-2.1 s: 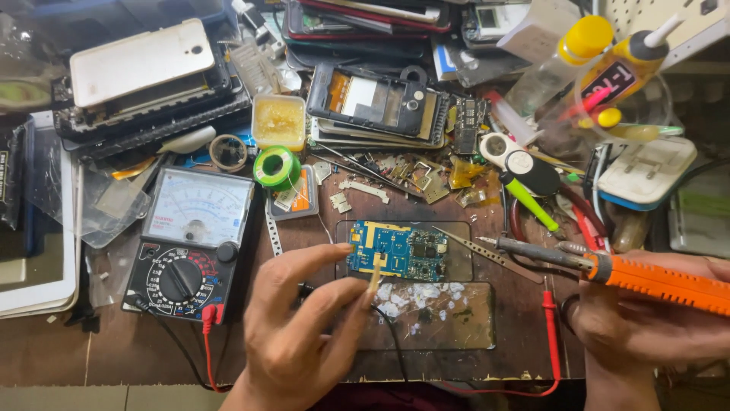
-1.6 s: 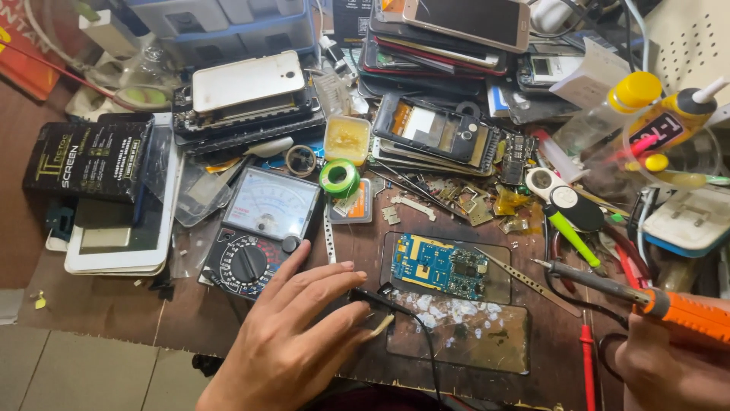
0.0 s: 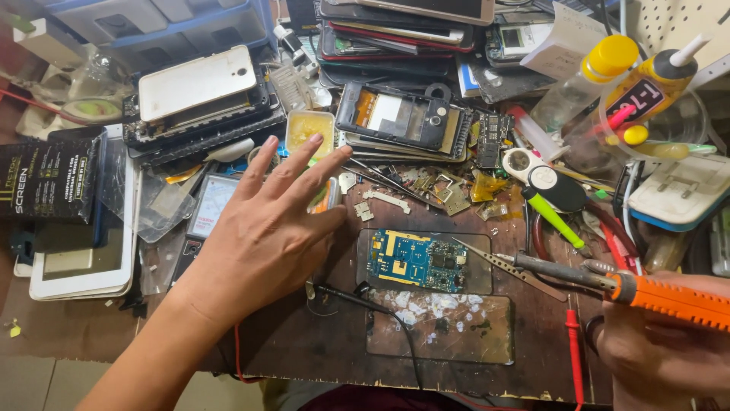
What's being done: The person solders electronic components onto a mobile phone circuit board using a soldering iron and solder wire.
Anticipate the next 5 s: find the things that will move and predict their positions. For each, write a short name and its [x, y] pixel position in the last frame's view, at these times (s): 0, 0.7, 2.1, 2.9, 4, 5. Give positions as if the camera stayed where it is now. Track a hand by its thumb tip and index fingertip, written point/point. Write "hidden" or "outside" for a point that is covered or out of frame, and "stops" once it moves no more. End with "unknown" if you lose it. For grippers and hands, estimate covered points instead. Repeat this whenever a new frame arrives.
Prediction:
orange-handled soldering iron: [634, 291] [634, 290] [629, 285] [631, 287] [621, 281] [611, 283]
round white and green desoldering wick spool: hidden hidden [331, 237] [332, 233] [335, 252] [342, 249]
small clear plastic case with orange label: [323, 196] hidden [321, 201] [323, 209] [325, 222] [326, 213]
left hand: [324, 232]/[333, 228] [308, 226]/[365, 194] [328, 269]/[321, 248] [327, 248]/[323, 232] [296, 265]/[308, 261] [325, 273]/[333, 250]
right hand: [622, 276]/[628, 292] [612, 271]/[647, 279] [606, 258]/[648, 279] [605, 261]/[646, 288] [602, 255]/[640, 282] [604, 251]/[677, 273]

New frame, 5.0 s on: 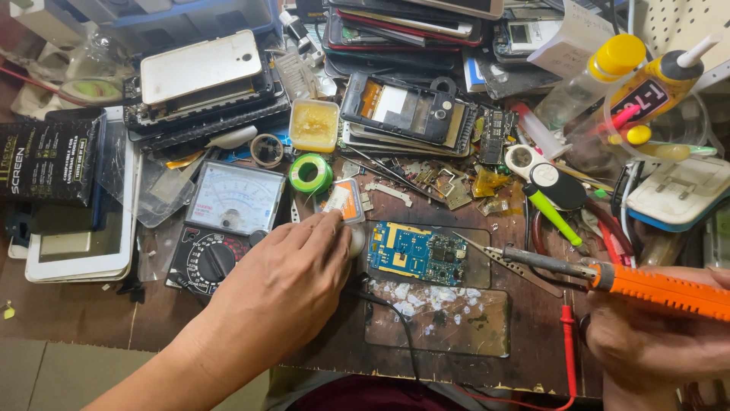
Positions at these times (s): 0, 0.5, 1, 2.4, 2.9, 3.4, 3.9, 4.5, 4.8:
orange-handled soldering iron: [618, 281] [620, 281] [617, 291] [614, 292] [582, 286] [570, 332] [561, 336] [544, 337] [540, 338]
round white and green desoldering wick spool: [352, 240] [351, 233] [333, 238] [353, 272] [393, 306] [395, 322] [399, 324] [402, 314] [402, 314]
left hand: [335, 263]/[343, 240] [331, 251]/[329, 247] [312, 268]/[329, 223] [361, 283]/[359, 251] [394, 315]/[415, 305] [393, 326]/[413, 309] [403, 323]/[422, 315] [407, 316]/[425, 308] [406, 315]/[424, 309]
right hand: [613, 249]/[686, 272] [604, 251]/[644, 299] [605, 279]/[604, 294] [665, 280]/[681, 298] [659, 270]/[676, 289] [595, 359]/[575, 307] [625, 342]/[573, 311] [633, 349]/[575, 306] [625, 346]/[570, 308]

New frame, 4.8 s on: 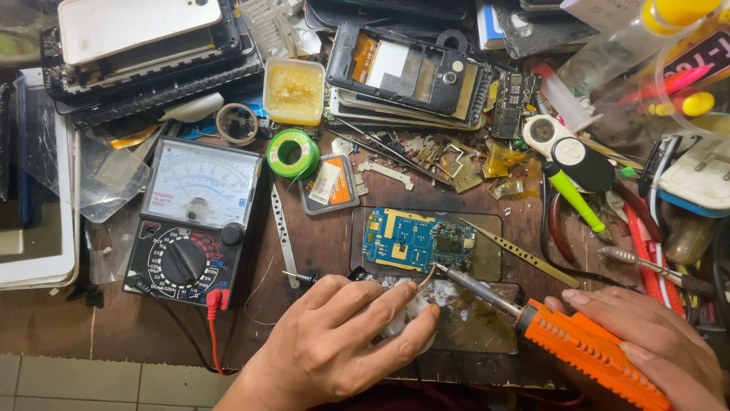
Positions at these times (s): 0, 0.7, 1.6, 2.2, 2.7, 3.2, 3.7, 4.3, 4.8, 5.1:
right hand: [640, 338]/[580, 295] [631, 333]/[580, 293] [620, 350]/[572, 296] [619, 346]/[572, 296] [619, 345]/[571, 295] [616, 343]/[573, 294] [632, 340]/[585, 293] [633, 351]/[586, 297] [623, 344]/[576, 296] [618, 349]/[576, 295]

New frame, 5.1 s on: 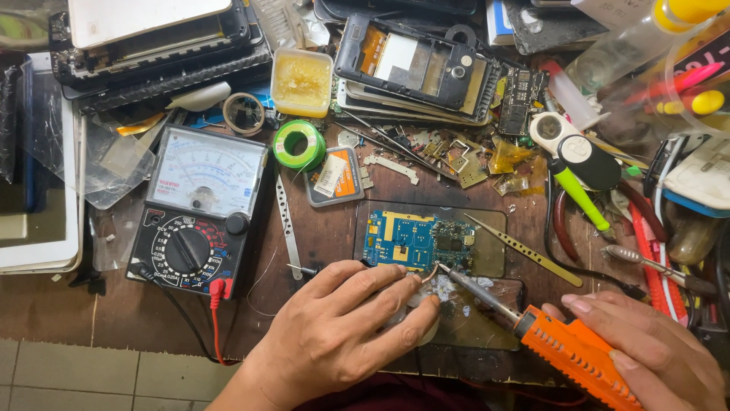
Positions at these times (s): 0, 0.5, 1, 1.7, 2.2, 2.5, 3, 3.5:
orange-handled soldering iron: [543, 333] [545, 337] [546, 332] [546, 334] [546, 330] [546, 329] [550, 331] [569, 317]
left hand: [418, 313]/[433, 302] [421, 308]/[430, 301] [417, 306]/[429, 298] [416, 312]/[431, 303] [416, 309]/[429, 301] [416, 310]/[429, 301] [416, 310]/[430, 304] [421, 324]/[437, 320]
right hand: [623, 350]/[582, 295] [623, 352]/[583, 295] [618, 350]/[580, 295] [611, 351]/[580, 294] [628, 347]/[582, 298] [628, 347]/[584, 300] [633, 351]/[586, 301] [637, 328]/[590, 294]

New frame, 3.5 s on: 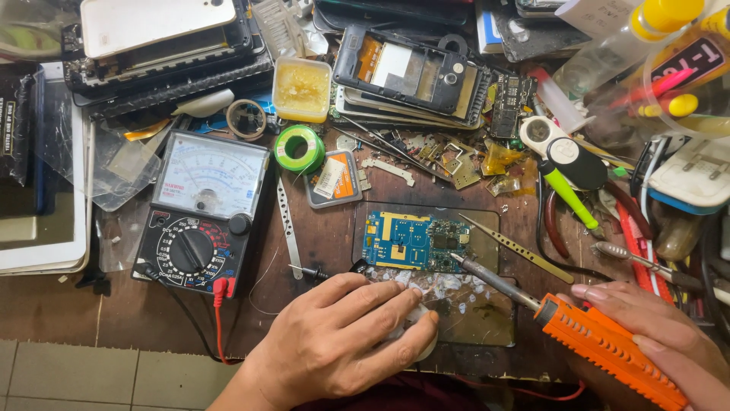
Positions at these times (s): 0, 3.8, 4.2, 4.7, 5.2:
round white and green desoldering wick spool: [413, 329] [341, 273] [334, 270] [337, 277] [341, 276]
wire cutters with dark red handles: [585, 203] [585, 203] [585, 203] [576, 223] [648, 224]
neon green screwdriver: [569, 198] [569, 198] [569, 198] [569, 198] [568, 282]
black and white folding magnifier: [563, 152] [563, 152] [563, 152] [563, 152] [579, 188]
left hand: [416, 326]/[431, 322] [352, 269]/[345, 245] [347, 268]/[335, 240] [351, 275]/[339, 246] [356, 275]/[343, 246]
right hand: [630, 331]/[584, 298] outside [687, 290]/[700, 279] [628, 222]/[618, 193] [666, 228]/[675, 196]

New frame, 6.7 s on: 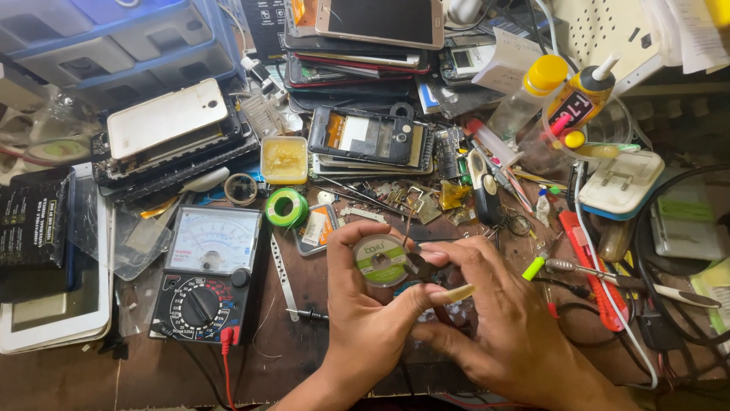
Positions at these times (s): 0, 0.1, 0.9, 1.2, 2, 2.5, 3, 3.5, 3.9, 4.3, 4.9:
round white and green desoldering wick spool: [381, 260] [383, 262] [378, 263] [377, 263] [378, 263] [382, 266] [374, 260] [375, 258] [370, 263] [322, 270] [312, 279]
wire cutters with dark red handles: [431, 274] [431, 274] [450, 273] [447, 272] [447, 269] [466, 270] [514, 242] [541, 238] [550, 233] [582, 241] [576, 249]
left hand: [436, 284]/[386, 236] [437, 286]/[388, 236] [396, 249]/[387, 247] [402, 250]/[389, 249] [403, 252]/[391, 248] [406, 255]/[395, 251] [402, 248]/[391, 247] [389, 259]/[381, 243] [396, 258]/[386, 245] [353, 261]/[341, 243] [345, 274]/[325, 270]
right hand: [414, 327]/[426, 253] [420, 313]/[423, 258] [462, 290]/[446, 267] [459, 289]/[437, 280] [457, 284]/[452, 311] [474, 284]/[477, 302] [518, 253]/[524, 259] [532, 235]/[543, 214] [545, 233]/[532, 205] [566, 233]/[552, 209] [548, 238]/[562, 220]

